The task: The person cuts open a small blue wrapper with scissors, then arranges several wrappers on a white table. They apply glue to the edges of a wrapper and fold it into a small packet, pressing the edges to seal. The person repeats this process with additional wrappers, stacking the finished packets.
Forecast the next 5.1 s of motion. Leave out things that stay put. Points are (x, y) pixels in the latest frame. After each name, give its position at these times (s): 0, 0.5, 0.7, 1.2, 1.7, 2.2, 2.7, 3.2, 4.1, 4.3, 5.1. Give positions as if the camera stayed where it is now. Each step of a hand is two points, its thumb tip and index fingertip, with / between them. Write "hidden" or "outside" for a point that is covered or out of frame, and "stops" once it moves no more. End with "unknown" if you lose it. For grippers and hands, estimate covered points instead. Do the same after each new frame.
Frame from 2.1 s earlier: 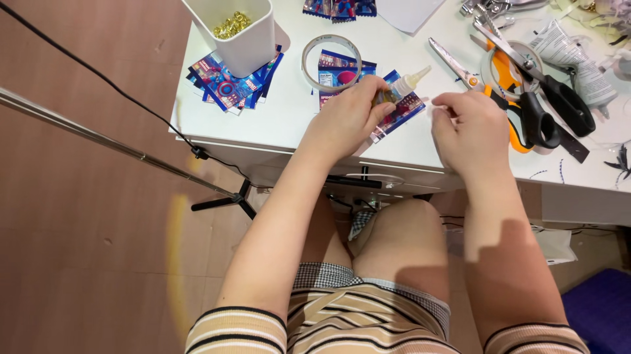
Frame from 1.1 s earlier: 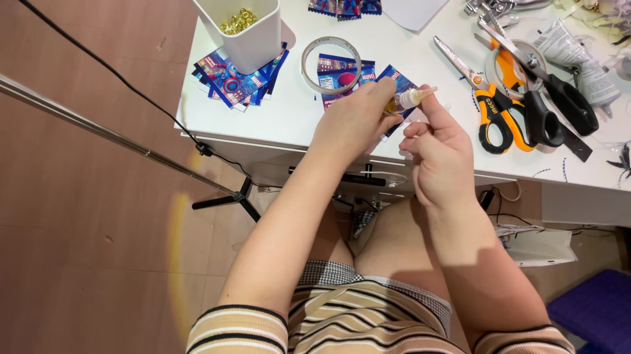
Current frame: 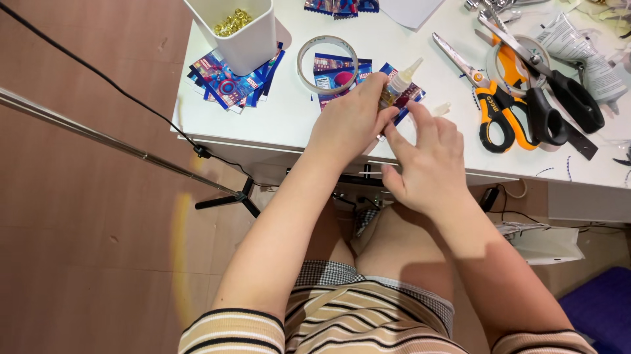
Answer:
small yellow glue bottle: (397, 86) (399, 88) (398, 91) (397, 91) (399, 96) (391, 108) (391, 110) (389, 110) (397, 112) (397, 112) (409, 108)
left hand: (393, 109)/(386, 84) (393, 111)/(389, 85) (391, 113)/(389, 87) (388, 113)/(388, 87) (389, 115)/(389, 92) (384, 121)/(385, 100) (385, 125)/(385, 101) (385, 123)/(384, 101) (394, 121)/(388, 103) (392, 119)/(386, 104) (397, 118)/(405, 88)
right hand: (380, 165)/(388, 127) (402, 147)/(396, 119) (399, 153)/(389, 127) (402, 147)/(390, 127) (403, 151)/(382, 141) (426, 123)/(413, 106) (411, 129)/(410, 101) (412, 127)/(416, 95) (416, 120)/(424, 100) (423, 110)/(428, 99) (440, 119)/(439, 113)

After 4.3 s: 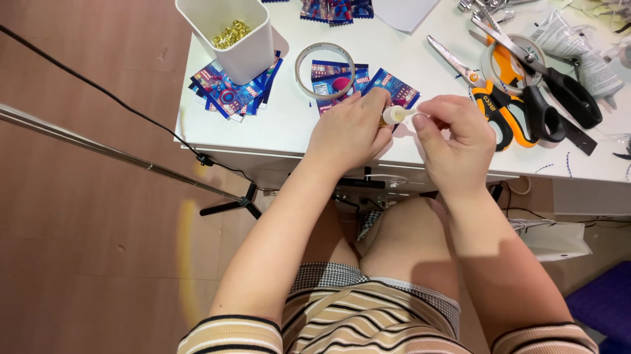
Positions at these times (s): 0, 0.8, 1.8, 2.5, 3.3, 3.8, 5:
small yellow glue bottle: (391, 116) (403, 112) (405, 114) (400, 99) (403, 107) (405, 111) (523, 18)
blue superhero wrapper: (391, 97) (391, 97) (388, 109) (389, 105) (389, 105) (389, 105) (397, 114)
small clear glue cap: (451, 108) (451, 108) (451, 108) (451, 108) (433, 99) hidden hidden
left hand: (387, 123)/(381, 108) (392, 121)/(398, 92) (381, 120)/(405, 99) (394, 118)/(379, 102) (396, 120)/(386, 102) (397, 122)/(390, 102) (398, 129)/(400, 102)
right hand: (416, 113)/(421, 103) (434, 120)/(433, 115) (441, 139)/(426, 118) (487, 108)/(497, 80) (429, 107)/(450, 54) (425, 113)/(445, 54) outside

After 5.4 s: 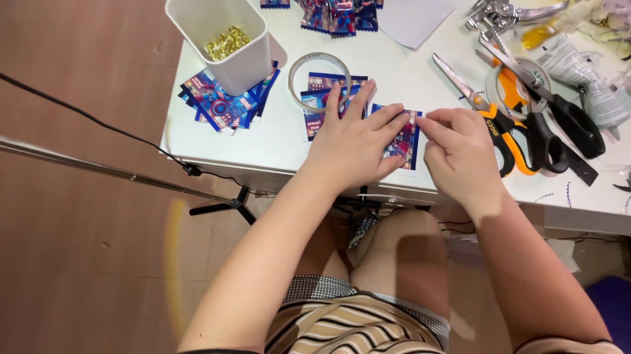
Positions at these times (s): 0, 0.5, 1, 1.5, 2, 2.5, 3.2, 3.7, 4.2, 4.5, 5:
right hand: (436, 136)/(417, 122) (429, 148)/(413, 123) (435, 140)/(416, 120) (431, 145)/(409, 121) (426, 159)/(405, 134) (437, 158)/(420, 147) (439, 145)/(420, 144) (424, 131)/(424, 128) (422, 122)/(428, 122) (426, 127)/(428, 125) (423, 127)/(434, 127)

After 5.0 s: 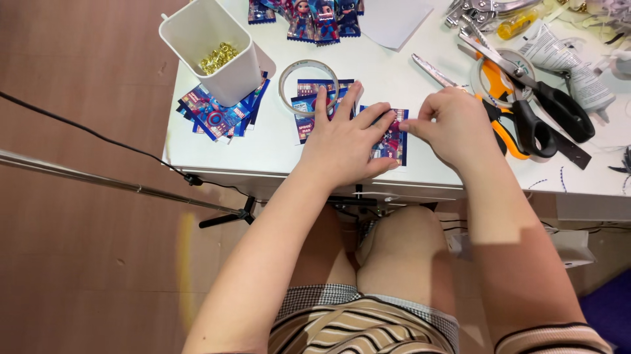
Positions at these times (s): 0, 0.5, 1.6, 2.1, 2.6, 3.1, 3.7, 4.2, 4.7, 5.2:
right hand: (410, 125)/(421, 125) (424, 113)/(415, 109) (419, 160)/(405, 161) (429, 154)/(404, 143) (413, 151)/(404, 148) (417, 165)/(404, 163) (415, 153)/(404, 149) (416, 160)/(405, 156) (410, 149)/(420, 151) (404, 131)/(425, 142)

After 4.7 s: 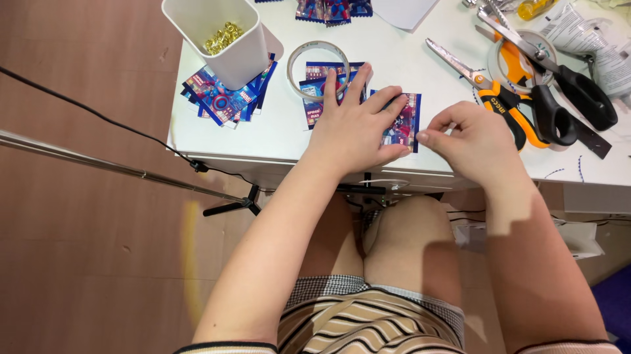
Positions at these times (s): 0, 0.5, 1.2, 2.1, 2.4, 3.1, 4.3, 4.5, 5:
left hand: (408, 151)/(403, 97) (406, 152)/(403, 98) (405, 150)/(402, 101) (405, 151)/(402, 102) (406, 152)/(403, 103) (405, 150)/(403, 102) (400, 141)/(404, 104) (403, 142)/(405, 103) (402, 146)/(403, 102)
right hand: (420, 135)/(430, 137) (414, 117)/(436, 128) (416, 141)/(436, 141) (415, 150)/(431, 138) (421, 113)/(436, 112) (413, 148)/(428, 122) (426, 170)/(432, 111) (415, 156)/(434, 104) (418, 102)/(441, 79)

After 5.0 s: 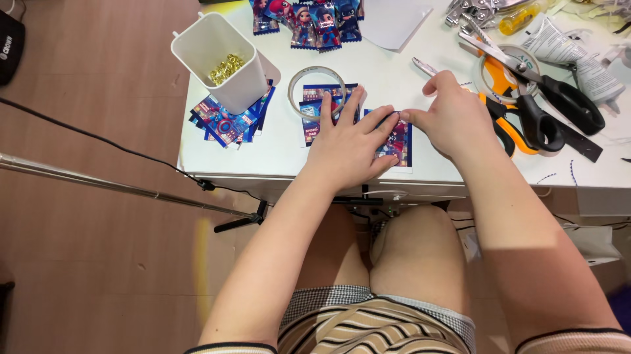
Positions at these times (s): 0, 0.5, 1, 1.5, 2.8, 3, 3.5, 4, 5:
blue superhero wrapper: (392, 141) (391, 142) (392, 142) (392, 141) (391, 139) (391, 140) (391, 143) (390, 142) (390, 155)
left hand: (396, 158)/(394, 117) (395, 160)/(399, 103) (395, 160)/(394, 119) (397, 161)/(394, 121) (395, 161)/(392, 119) (395, 162)/(392, 120) (395, 164)/(393, 122) (394, 163)/(392, 120) (391, 145)/(380, 143)
right hand: (408, 116)/(429, 93) (399, 136)/(424, 83) (422, 139)/(410, 135) (416, 149)/(409, 137) (414, 110)/(421, 84) (410, 142)/(416, 96) (406, 131)/(416, 87) (399, 126)/(420, 76) (405, 171)/(402, 163)

